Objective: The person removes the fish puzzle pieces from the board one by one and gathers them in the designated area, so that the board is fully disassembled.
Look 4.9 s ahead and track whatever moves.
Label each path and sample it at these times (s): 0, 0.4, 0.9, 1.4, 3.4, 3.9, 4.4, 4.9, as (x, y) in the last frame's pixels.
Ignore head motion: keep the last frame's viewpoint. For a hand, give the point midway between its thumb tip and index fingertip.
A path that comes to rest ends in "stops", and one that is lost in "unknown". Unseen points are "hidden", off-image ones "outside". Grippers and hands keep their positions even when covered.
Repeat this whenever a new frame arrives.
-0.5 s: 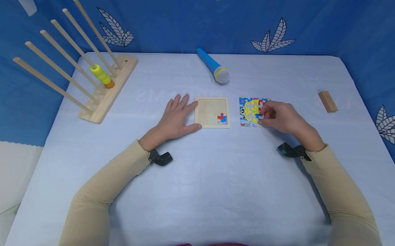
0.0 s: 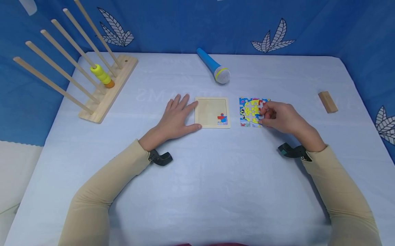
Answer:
red and blue corner puzzle piece: (223, 120) (223, 120) (223, 120) (223, 120) (222, 118) (221, 117) (249, 108) (271, 118)
right hand: (263, 119) (262, 120) (241, 113) (221, 114) (219, 122) (218, 121) (247, 111) (270, 119)

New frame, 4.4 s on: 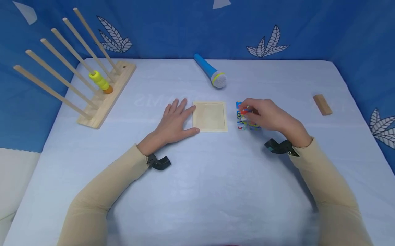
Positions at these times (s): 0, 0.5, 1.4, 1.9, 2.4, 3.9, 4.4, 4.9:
red and blue corner puzzle piece: (246, 111) (267, 121) (268, 124) stops
right hand: (243, 114) (267, 122) (267, 123) stops

